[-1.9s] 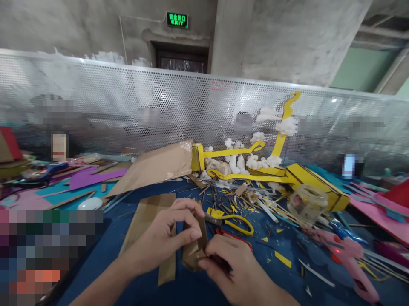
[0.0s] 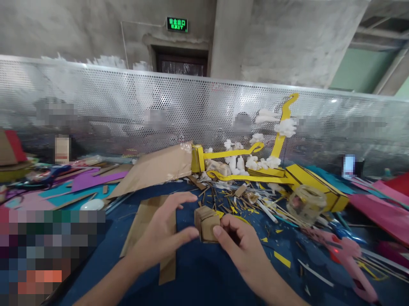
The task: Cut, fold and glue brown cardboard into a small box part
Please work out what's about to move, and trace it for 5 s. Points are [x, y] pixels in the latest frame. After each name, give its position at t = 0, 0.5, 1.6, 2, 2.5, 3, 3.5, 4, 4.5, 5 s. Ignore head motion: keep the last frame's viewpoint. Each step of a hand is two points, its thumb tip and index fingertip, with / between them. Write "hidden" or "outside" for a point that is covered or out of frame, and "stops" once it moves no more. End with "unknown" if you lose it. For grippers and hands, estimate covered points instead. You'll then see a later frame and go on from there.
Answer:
small brown cardboard box: [207, 224] [207, 226] [205, 235] [205, 236] [191, 216] [169, 214] [174, 227] [176, 235] [175, 246] [178, 249]
red and yellow scissors: [240, 220] [240, 220] [240, 220] [240, 220] [240, 220] [226, 220] [242, 208] [222, 222] [222, 225] [223, 226]
left hand: [199, 227]/[197, 200] [205, 245]/[209, 217] [210, 250]/[212, 221] [208, 249]/[212, 222] [188, 205]/[184, 193] [163, 189]/[177, 191] [180, 194]/[192, 208] [178, 196]/[195, 214] [178, 202]/[198, 230] [181, 208]/[201, 239]
right hand: [215, 226]/[223, 241] [215, 226]/[225, 243] [211, 230]/[223, 245] [211, 232]/[225, 246] [230, 222]/[228, 217] [234, 233]/[234, 227] [247, 197]/[232, 209] [224, 233]/[224, 219] [235, 237]/[225, 212] [232, 236]/[228, 213]

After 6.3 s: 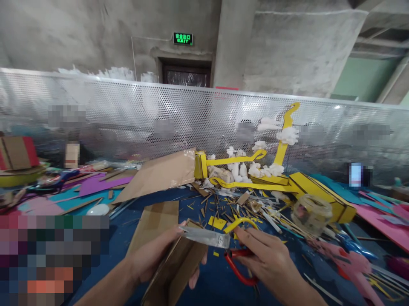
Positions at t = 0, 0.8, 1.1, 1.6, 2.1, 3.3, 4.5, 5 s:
small brown cardboard box: [176, 265] [178, 256] [182, 263] [179, 268] [177, 267] [180, 258] hidden [196, 215]
red and yellow scissors: [229, 242] [225, 237] [225, 239] [226, 243] [225, 243] [224, 233] [226, 227] [236, 221]
left hand: [188, 221]/[204, 255] [187, 211]/[205, 242] [186, 225]/[201, 234] [185, 235]/[201, 232] [187, 240]/[199, 232] [187, 218]/[197, 231] unknown
right hand: [239, 254]/[231, 234] [236, 250]/[228, 227] [238, 247]/[230, 229] [237, 246]/[227, 232] [233, 245]/[226, 233] [233, 238]/[225, 227] [238, 235]/[229, 222] [233, 227]/[231, 218]

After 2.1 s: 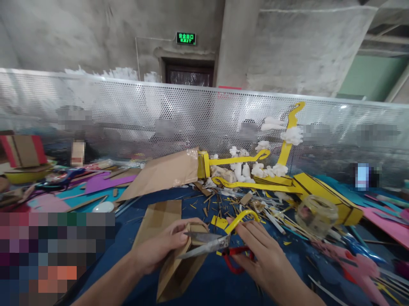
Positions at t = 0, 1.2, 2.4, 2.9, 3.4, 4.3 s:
small brown cardboard box: [181, 264] [183, 256] hidden [199, 213] [196, 206] [186, 206]
red and yellow scissors: [228, 242] [227, 232] [230, 227] [239, 220] [236, 222] [233, 223]
left hand: [191, 238]/[203, 230] [191, 216]/[200, 230] unknown
right hand: [236, 245]/[229, 232] [237, 237]/[228, 227] [241, 234]/[232, 221] [236, 226]/[234, 218] [236, 230]/[234, 228] [233, 231]/[232, 231]

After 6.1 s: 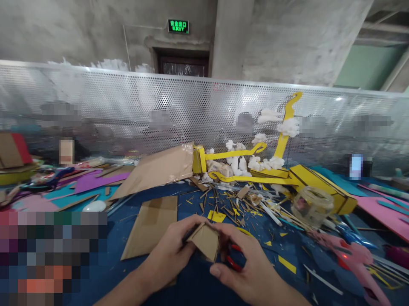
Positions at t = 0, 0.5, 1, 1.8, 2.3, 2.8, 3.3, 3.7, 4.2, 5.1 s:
small brown cardboard box: [206, 241] [190, 227] [193, 246] [194, 260] [190, 254] [197, 254] [181, 221] [186, 209] [187, 217] [185, 220]
red and yellow scissors: [234, 250] [229, 242] [228, 224] [212, 216] [216, 212] [217, 210] [245, 203] [224, 228] [212, 237] [212, 237]
left hand: [199, 238]/[213, 230] [192, 211]/[192, 219] [205, 226]/[201, 224] [210, 248]/[211, 246] [208, 233]/[203, 226] [207, 232]/[208, 227] [192, 206]/[192, 206] [180, 215]/[185, 200] [171, 225]/[188, 202] [167, 228]/[188, 204]
right hand: [210, 272]/[208, 229] [249, 244]/[243, 240] [238, 231]/[234, 229] [216, 232]/[217, 244] [231, 216]/[229, 222] [218, 229]/[220, 216] [241, 206]/[240, 201] [225, 261]/[226, 216] [218, 286]/[212, 242] [222, 280]/[214, 249]

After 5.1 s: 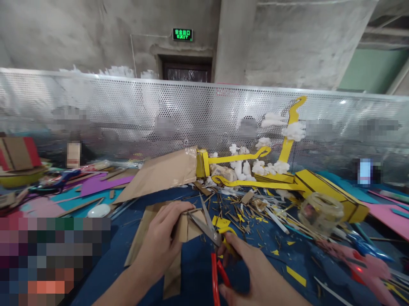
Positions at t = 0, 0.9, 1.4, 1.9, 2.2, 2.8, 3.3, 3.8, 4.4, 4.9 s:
small brown cardboard box: [190, 226] [188, 226] [184, 216] [192, 226] [189, 230] [191, 242] [187, 246] [188, 244] [188, 248] [186, 249]
red and yellow scissors: [218, 244] [217, 244] [233, 235] [244, 236] [228, 242] [224, 244] [223, 249] [227, 245] [221, 253] [221, 252]
left hand: [172, 233]/[193, 209] [175, 228]/[190, 210] [180, 220]/[187, 208] [191, 224]/[197, 227] [191, 224]/[200, 221] [187, 240]/[199, 240] [188, 241]/[191, 242] [189, 234]/[199, 233] [188, 237]/[199, 242] [190, 234]/[195, 244]
right hand: [229, 291]/[220, 257] [226, 284]/[213, 258] [224, 250]/[225, 243] [227, 259]/[228, 234] [230, 262]/[228, 242] [229, 267]/[228, 253] [223, 278]/[241, 272] [220, 277]/[233, 257] [226, 284]/[222, 260] [215, 289]/[232, 275]

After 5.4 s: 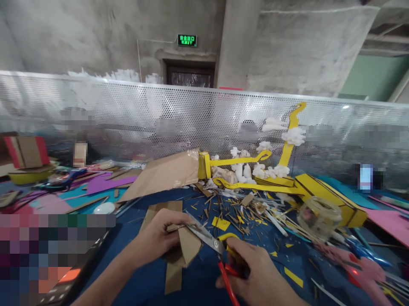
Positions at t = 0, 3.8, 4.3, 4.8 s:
small brown cardboard box: [186, 246] hidden [191, 262] [190, 261]
right hand: [215, 289]/[231, 268] [217, 281]/[227, 269] [224, 299]/[217, 256] [214, 287]/[228, 275]

